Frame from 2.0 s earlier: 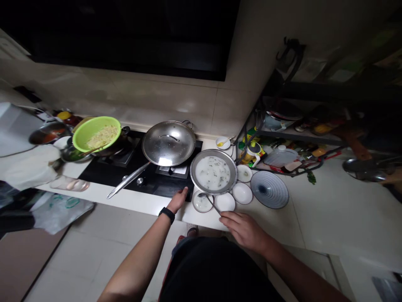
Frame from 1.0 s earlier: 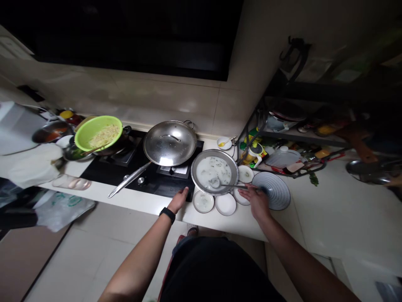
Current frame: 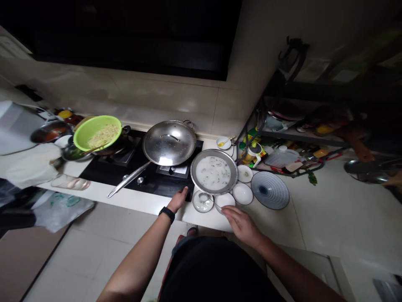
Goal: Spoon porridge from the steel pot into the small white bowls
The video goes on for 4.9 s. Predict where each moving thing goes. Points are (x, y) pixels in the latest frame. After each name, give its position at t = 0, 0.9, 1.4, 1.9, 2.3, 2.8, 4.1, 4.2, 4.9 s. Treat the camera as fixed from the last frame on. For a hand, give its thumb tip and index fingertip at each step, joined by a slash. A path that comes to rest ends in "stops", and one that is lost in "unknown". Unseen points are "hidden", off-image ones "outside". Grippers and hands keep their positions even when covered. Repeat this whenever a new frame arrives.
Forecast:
steel ladle: (215, 204) (229, 185) (230, 185) (227, 194) (215, 203) (232, 184) (225, 199) (222, 201) (231, 184)
right hand: (227, 215)/(220, 213) (239, 183)/(237, 184) (243, 182)/(241, 184) (242, 190)/(239, 191) (227, 216)/(220, 214) (237, 191)/(232, 189) (239, 194)/(236, 196) (236, 197)/(232, 198) (238, 191)/(232, 189)

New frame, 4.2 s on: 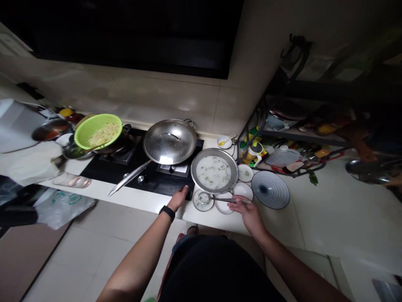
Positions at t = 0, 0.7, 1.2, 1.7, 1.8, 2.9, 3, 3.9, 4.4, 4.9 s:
steel ladle: (222, 200) (231, 184) (233, 187) (243, 191) (246, 195) (240, 182) (239, 178) (257, 192) (263, 200) (242, 185)
right hand: (237, 197)/(232, 198) (238, 190)/(232, 188) (245, 183)/(245, 186) (259, 190)/(258, 191) (264, 195)/(262, 196) (248, 190)/(241, 188) (246, 184)/(241, 183) (275, 192)/(273, 195) (277, 205)/(272, 204) (252, 197)/(245, 193)

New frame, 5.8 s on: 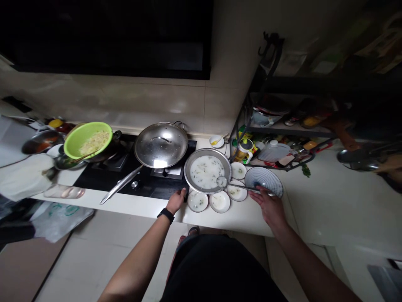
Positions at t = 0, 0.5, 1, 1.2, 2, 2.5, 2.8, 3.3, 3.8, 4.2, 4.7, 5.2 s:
steel ladle: (245, 187) (256, 197) (234, 183) (228, 179) (244, 187) (259, 198) (248, 197) (230, 179) (234, 184) (252, 189) (255, 198) (231, 182)
right hand: (259, 187)/(259, 190) (270, 201)/(266, 200) (247, 194)/(240, 191) (236, 184)/(232, 183) (259, 188)/(259, 190) (273, 199)/(269, 199) (258, 216)/(251, 211) (238, 184)/(234, 183) (246, 182)/(245, 185) (267, 190)/(267, 192) (265, 210)/(259, 206) (240, 190)/(235, 188)

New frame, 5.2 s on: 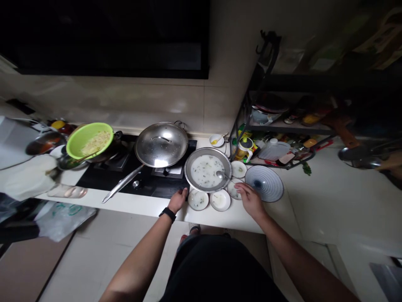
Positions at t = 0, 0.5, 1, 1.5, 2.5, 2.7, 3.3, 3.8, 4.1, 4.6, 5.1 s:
steel ladle: (231, 180) (230, 185) (244, 197) (232, 207) (222, 182) (226, 182) (243, 201) (231, 208) (224, 183) (223, 182) (239, 190)
right hand: (239, 188)/(235, 186) (241, 182)/(241, 185) (260, 197)/(258, 198) (244, 224)/(235, 220) (233, 178)/(232, 181) (237, 179)/(237, 181) (259, 201)/(257, 201) (246, 226)/(233, 221) (232, 189)/(226, 187) (235, 178)/(234, 181) (254, 189)/(253, 190)

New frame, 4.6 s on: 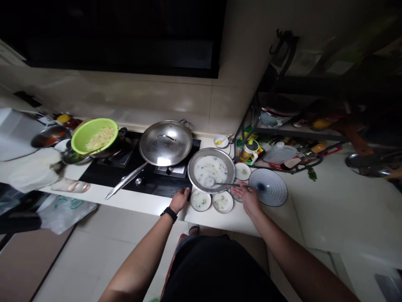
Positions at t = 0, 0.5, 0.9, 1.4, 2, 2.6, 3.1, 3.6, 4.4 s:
steel ladle: (227, 184) (243, 193) (243, 205) (234, 186) (230, 185) (246, 202) (236, 212) (230, 177) (240, 187)
right hand: (240, 181)/(238, 183) (259, 193)/(257, 194) (257, 211)/(253, 209) (241, 195)/(235, 192) (243, 182)/(242, 184) (265, 201)/(262, 202) (251, 232)/(239, 226) (238, 180)/(235, 180) (255, 186)/(253, 187)

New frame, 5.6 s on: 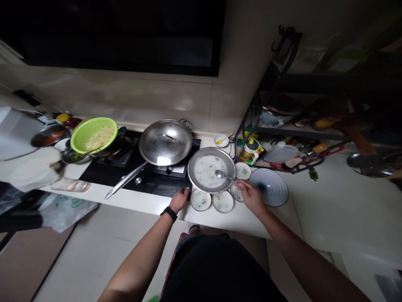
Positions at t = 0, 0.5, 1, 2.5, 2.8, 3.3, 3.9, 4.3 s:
steel ladle: (230, 178) (224, 181) (240, 188) (222, 183) (227, 183) (245, 197) (237, 201) (231, 178)
right hand: (239, 183)/(234, 182) (236, 177)/(235, 180) (256, 188)/(254, 189) (234, 179)/(233, 181) (241, 180)/(239, 182) (263, 197)/(260, 198) (249, 223)/(239, 215) (237, 183)/(232, 182)

